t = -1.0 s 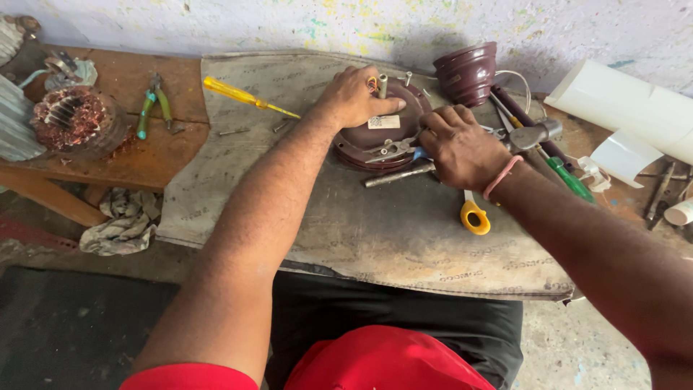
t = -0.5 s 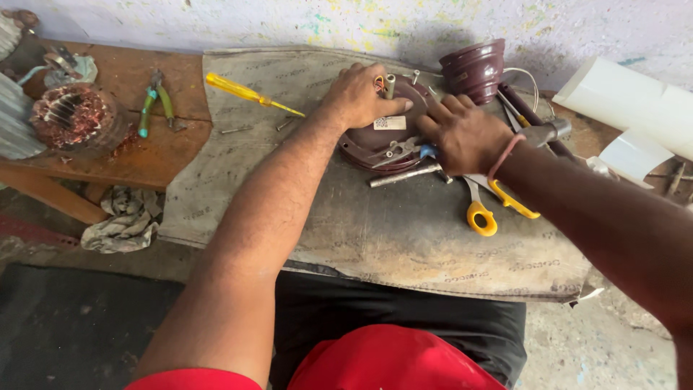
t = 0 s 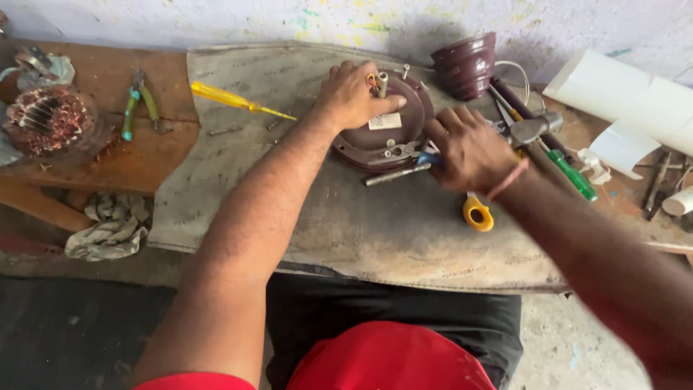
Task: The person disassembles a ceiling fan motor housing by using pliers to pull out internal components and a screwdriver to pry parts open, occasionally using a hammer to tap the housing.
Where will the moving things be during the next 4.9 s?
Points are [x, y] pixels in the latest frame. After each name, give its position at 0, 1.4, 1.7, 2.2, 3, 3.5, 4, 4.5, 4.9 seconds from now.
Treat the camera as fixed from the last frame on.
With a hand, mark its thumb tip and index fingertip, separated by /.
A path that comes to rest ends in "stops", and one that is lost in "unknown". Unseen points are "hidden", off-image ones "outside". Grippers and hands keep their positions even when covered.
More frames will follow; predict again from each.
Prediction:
blue-handled pliers: [419, 155] [415, 151] [404, 181] [425, 177] [425, 167] [418, 170] [421, 142] [420, 177] [422, 146]
right hand: [432, 164]/[427, 127] [442, 166]/[431, 131] [419, 205]/[439, 165] [448, 202]/[449, 156] [450, 184]/[441, 138] [440, 193]/[440, 151] [449, 136]/[427, 112] [437, 209]/[439, 167] [448, 152]/[429, 124]

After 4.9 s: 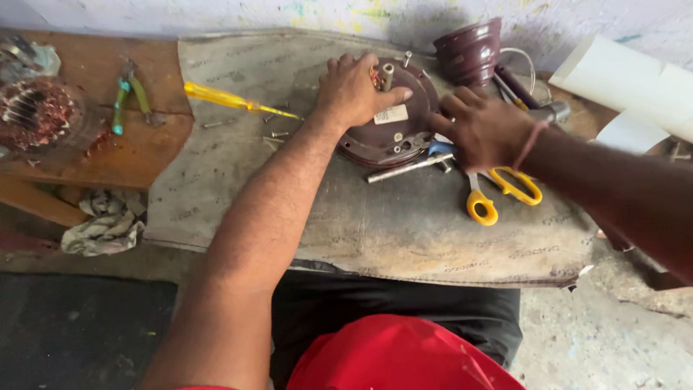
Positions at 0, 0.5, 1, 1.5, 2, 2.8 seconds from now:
round maroon fan motor housing: [389, 115] [377, 107] [365, 99] [358, 96] [376, 88] [374, 92]
blue-handled pliers: [432, 145] [476, 171] [554, 209] stops
wooden-handled hammer: [563, 146] [563, 146] [573, 161] [565, 136] [587, 156] [512, 180]
left hand: [406, 98]/[372, 59] [391, 87]/[368, 70] [366, 65]/[372, 59] [358, 57]/[365, 50] [363, 50]/[366, 31] [362, 59]/[360, 37]
right hand: [450, 146]/[432, 117] [478, 167]/[476, 127] [565, 176]/[590, 150] [558, 153]/[574, 129] [538, 163]/[520, 174] [504, 158]/[485, 178]

